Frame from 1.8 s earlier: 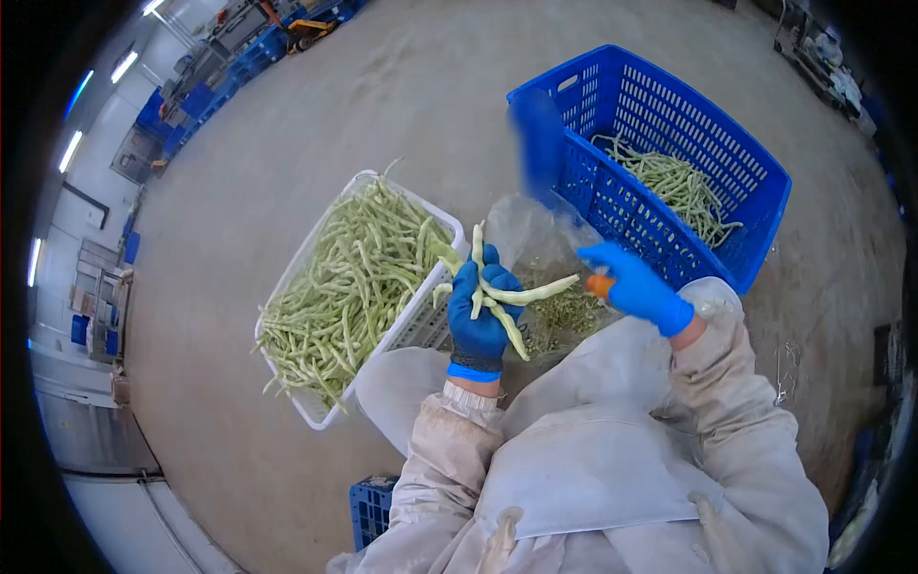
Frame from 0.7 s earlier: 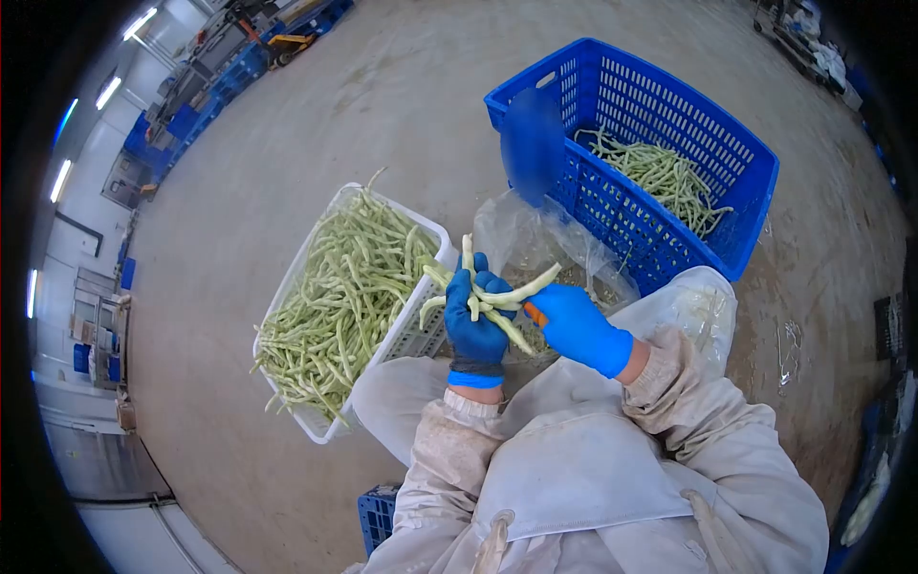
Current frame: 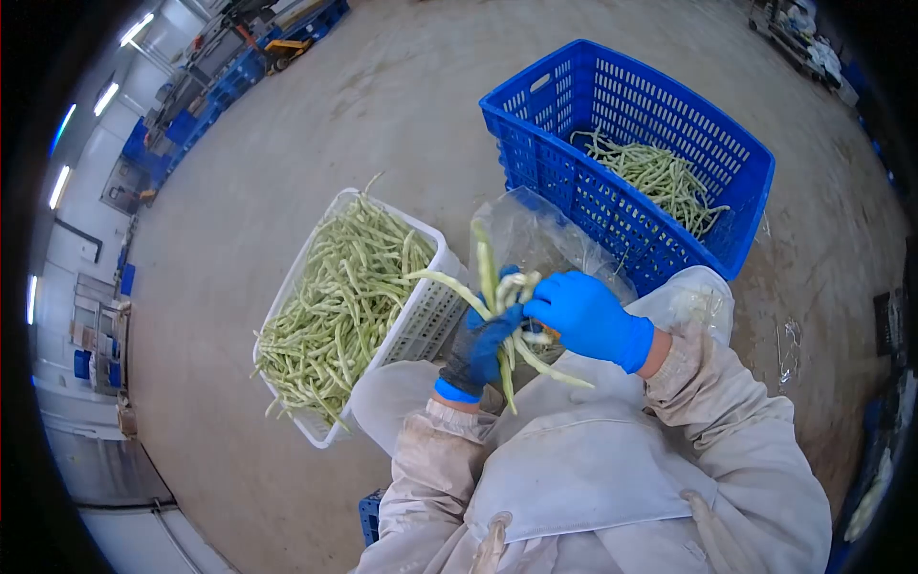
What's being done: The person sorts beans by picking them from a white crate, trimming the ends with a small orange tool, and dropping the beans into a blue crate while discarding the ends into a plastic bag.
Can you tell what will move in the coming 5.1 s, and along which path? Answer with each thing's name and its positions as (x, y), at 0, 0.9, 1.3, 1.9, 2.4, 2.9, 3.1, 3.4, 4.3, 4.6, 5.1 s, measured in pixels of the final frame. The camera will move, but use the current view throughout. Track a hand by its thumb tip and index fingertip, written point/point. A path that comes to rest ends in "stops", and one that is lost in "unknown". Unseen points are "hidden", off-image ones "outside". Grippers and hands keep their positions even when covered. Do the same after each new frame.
small orange trimming tool: (539, 337) (622, 203) (690, 171) (677, 194) (651, 204) (639, 209) (639, 209) (637, 208) (636, 210) (607, 207) (428, 263)
bunch of green beans: (502, 311) (582, 263) (553, 257) (676, 114) hidden hidden hidden hidden hidden hidden hidden
single green bean: (486, 268) (595, 200) (661, 187) hidden hidden hidden hidden hidden hidden hidden hidden
bunch of green beans: hidden hidden hidden hidden hidden hidden hidden (318, 290) (250, 282) (250, 284) (366, 229)
left hand: (513, 307)/(510, 272) (595, 263)/(608, 237) (563, 240)/(571, 215) (670, 121)/(664, 109) (372, 263)/(369, 251) (328, 314)/(309, 286) (341, 307)/(330, 276) (348, 315)/(340, 290) (249, 277)/(242, 272) (249, 266)/(247, 261) (348, 213)/(362, 201)
right hand: (550, 314)/(540, 305) (621, 188)/(603, 171) (684, 161)/(672, 152) (674, 188)/(667, 183) (648, 200)/(648, 185) (638, 205)/(639, 192) (637, 202)/(643, 191) (636, 202)/(643, 196) (638, 205)/(645, 192) (605, 201)/(611, 173) (410, 267)/(405, 239)

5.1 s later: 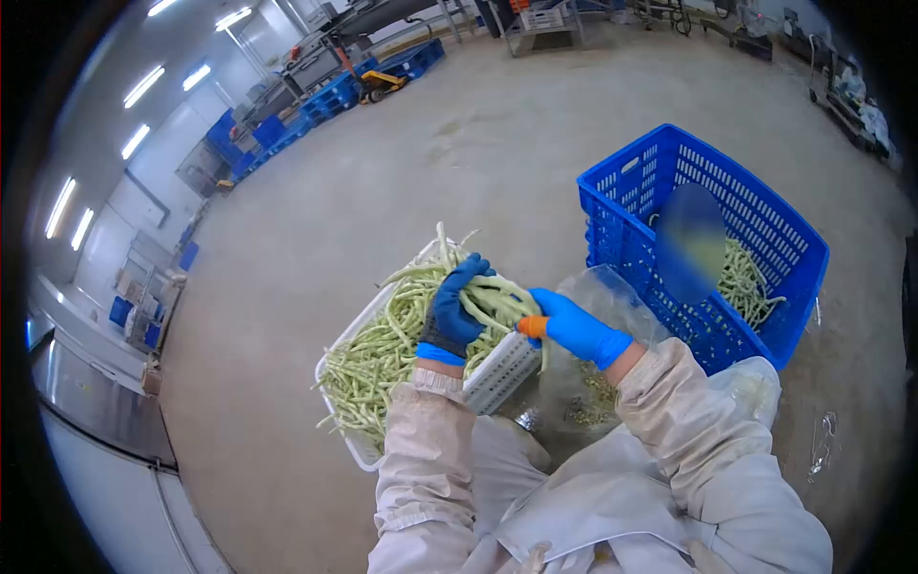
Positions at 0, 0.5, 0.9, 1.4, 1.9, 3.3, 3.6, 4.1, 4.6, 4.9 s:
small orange trimming tool: (532, 327) (565, 361) (619, 326) (633, 341) (666, 302) (645, 330) (652, 348) (654, 348) (665, 327) (675, 334)
bunch of green beans: (480, 286) (526, 308) (562, 369) (559, 379) (570, 391) (585, 389) (579, 392) (601, 418) (589, 404) (580, 402)
single curved green bean: hidden hidden (607, 386) (608, 405) (625, 418) hidden hidden hidden hidden hidden
left hand: (466, 268)/(479, 259) (546, 308)/(543, 283) (575, 382)/(587, 352) (570, 402)/(592, 372) (586, 413)/(608, 379) (599, 405)/(607, 386) (596, 411)/(607, 390) (601, 451)/(621, 420) (591, 437)/(607, 404) (592, 420)/(601, 396)
right hand: (518, 328)/(513, 301) (563, 359)/(559, 318) (618, 327)/(594, 299) (630, 339)/(605, 327) (667, 304)/(658, 289) (645, 328)/(626, 319) (644, 345)/(638, 338) (649, 337)/(630, 326) (660, 337)/(654, 329) (672, 320)/(661, 296)

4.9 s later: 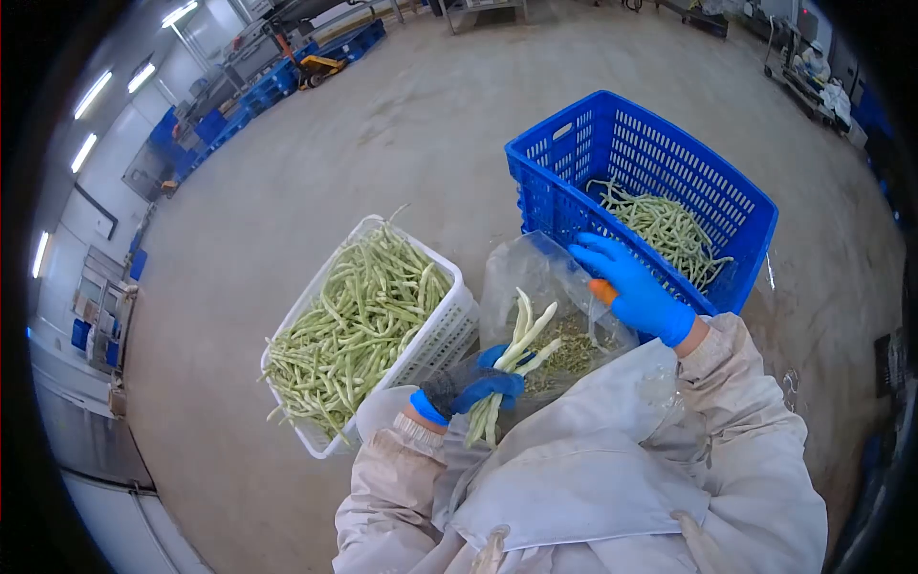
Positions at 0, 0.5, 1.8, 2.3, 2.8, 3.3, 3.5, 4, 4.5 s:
small orange trimming tool: (602, 291) hidden (542, 341) (546, 353) (546, 338) (555, 346) (547, 318) (559, 340) (581, 379)
bunch of green beans: (506, 367) (513, 361) (516, 349) (519, 353) (526, 350) (527, 374) (501, 375) (460, 364) (449, 365)
single curved green bean: hidden hidden hidden hidden hidden hidden (560, 378) (526, 382) (518, 402)
left hand: (520, 385)/(530, 360) (523, 379)/(528, 368) (517, 369)/(501, 295) (517, 371)/(501, 303) (520, 369)/(513, 303) (535, 401)/(520, 317) (513, 396)/(513, 332) (456, 361)/(480, 310) (452, 352)/(469, 309)
right hand: (598, 277)/(583, 253) (566, 315)/(553, 306) (543, 338)/(520, 329) (537, 351)/(528, 345) (549, 330)/(546, 327) (541, 347)/(524, 339) (538, 330)/(524, 325) (548, 343)/(524, 333) (570, 386)/(557, 385)

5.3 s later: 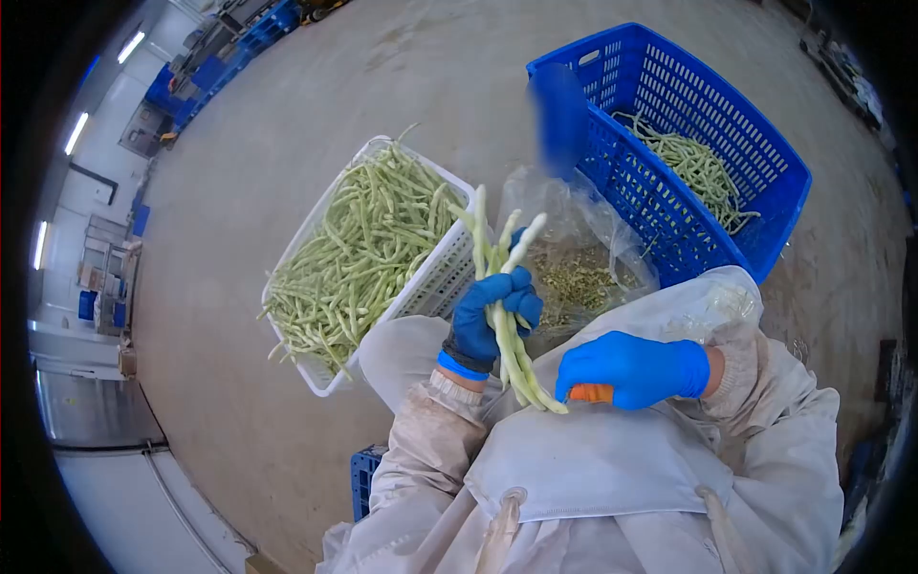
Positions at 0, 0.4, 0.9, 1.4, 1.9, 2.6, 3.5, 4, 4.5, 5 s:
small orange trimming tool: (590, 393) (597, 295) (667, 278) (609, 259) (766, 230) (713, 158) (724, 172) (731, 180) (608, 306) (595, 298)
bunch of green beans: (499, 301) (526, 305) (501, 295) (548, 277) (437, 293) (485, 298) (509, 292) (485, 291) (468, 290) (473, 289)
single curved green bean: (522, 364) (592, 327) (554, 297) (517, 268) (484, 243) (682, 91) hidden hidden hidden hidden
left hand: (495, 278)/(512, 274) (526, 301)/(552, 259) (475, 266)/(487, 236) (575, 293)/(557, 249) (436, 278)/(427, 241) (480, 288)/(476, 238) (530, 297)/(536, 254) (503, 295)/(514, 253) (463, 275)/(462, 232) (474, 275)/(467, 233)
right hand: (583, 386)/(566, 387) (586, 288)/(578, 285) (659, 263)/(639, 250) (600, 256)/(594, 242) (749, 224)/(751, 209) (695, 151)/(696, 138) (554, 326)/(557, 322) (714, 177)/(712, 163) (601, 302)/(581, 273) (582, 299)/(579, 293)

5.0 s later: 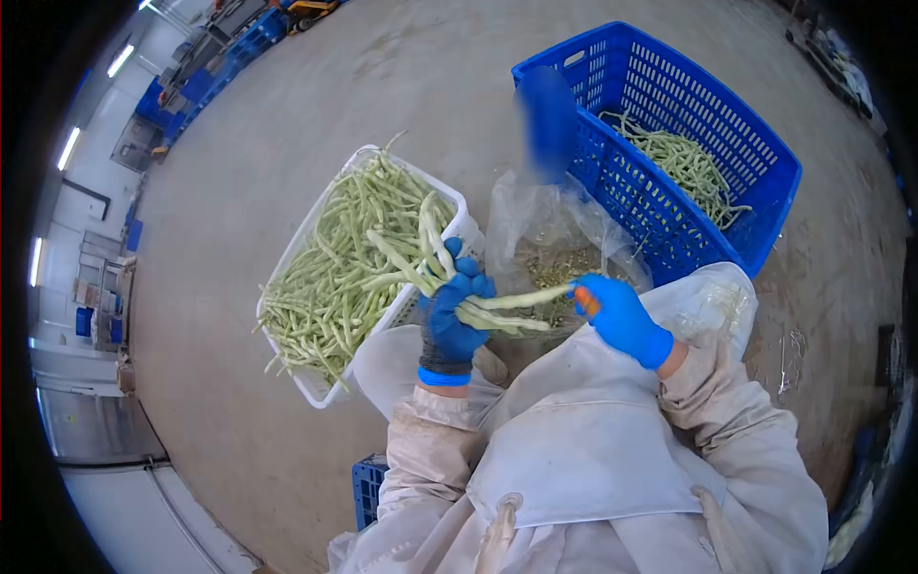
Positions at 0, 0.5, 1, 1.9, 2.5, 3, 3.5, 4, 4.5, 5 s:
small orange trimming tool: (587, 301) (622, 290) (641, 226) (565, 299) (596, 212) (562, 309) (552, 299) (559, 296) (554, 301) (607, 270)
bunch of green beans: (463, 297) (489, 278) (526, 293) (469, 276) (515, 279) (497, 277) (495, 276) (471, 257) (511, 274) (619, 155)
left hand: (463, 283)/(455, 242) (492, 260)/(496, 225) (545, 292)/(552, 260) (460, 253)/(458, 243) (529, 262)/(527, 249) (477, 246)/(480, 244) (483, 249)/(478, 246) (447, 231)/(446, 225) (500, 248)/(516, 227) (630, 161)/(623, 135)
right hand: (573, 303)/(570, 296) (601, 273)/(583, 279) (639, 220)/(630, 212) (564, 297)/(561, 287) (598, 220)/(589, 205) (553, 312)/(548, 298) (549, 299)/(542, 287) (557, 288)/(551, 272) (552, 296)/(540, 285) (611, 266)/(603, 251)

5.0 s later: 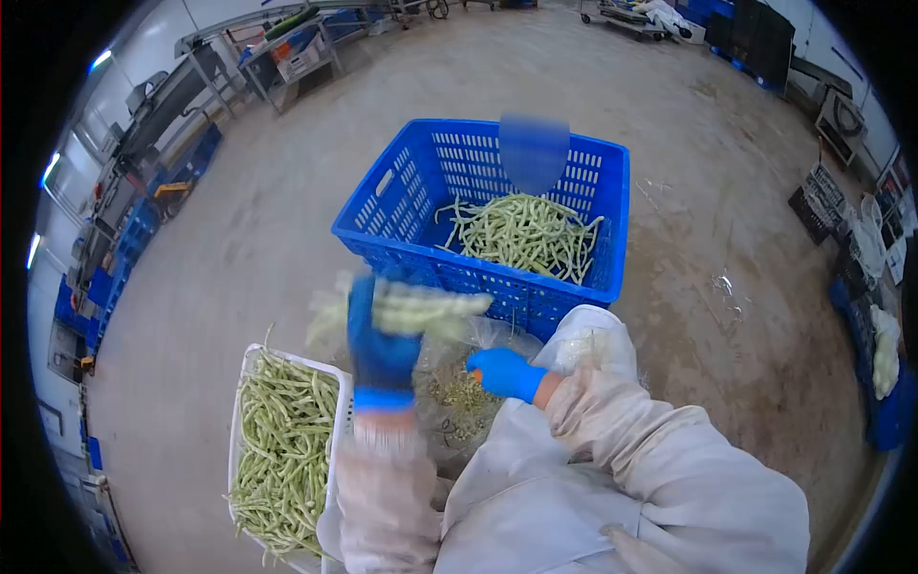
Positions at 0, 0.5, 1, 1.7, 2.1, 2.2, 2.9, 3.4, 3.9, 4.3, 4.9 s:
small orange trimming tool: (475, 377) (484, 403) (493, 399) (492, 398) (492, 396) (494, 397) (426, 449) (419, 440) (427, 408) (437, 403) hidden
bunch of green beans: hidden hidden hidden (240, 506) (226, 521) (213, 530) (297, 433) (359, 423) (378, 418) (389, 428) (388, 426)
left hand: (411, 310)/(398, 287) (329, 394)/(323, 378) (254, 508)/(249, 509) (256, 494)/(244, 512) (233, 513)/(220, 523) (216, 520)/(207, 527) (276, 419)/(280, 408) (332, 415)/(339, 390) (399, 424)/(377, 396) (404, 426)/(397, 404) (410, 435)/(400, 413)
right hand: (476, 373)/(464, 364) (481, 406)/(472, 396) (490, 402)/(484, 396) (487, 403)/(486, 397) (488, 401)/(485, 397) (490, 401)/(486, 397) (412, 456)/(399, 439) (405, 439)/(394, 421) (422, 409)/(400, 395) (439, 399)/(422, 394) (429, 380)/(416, 371)

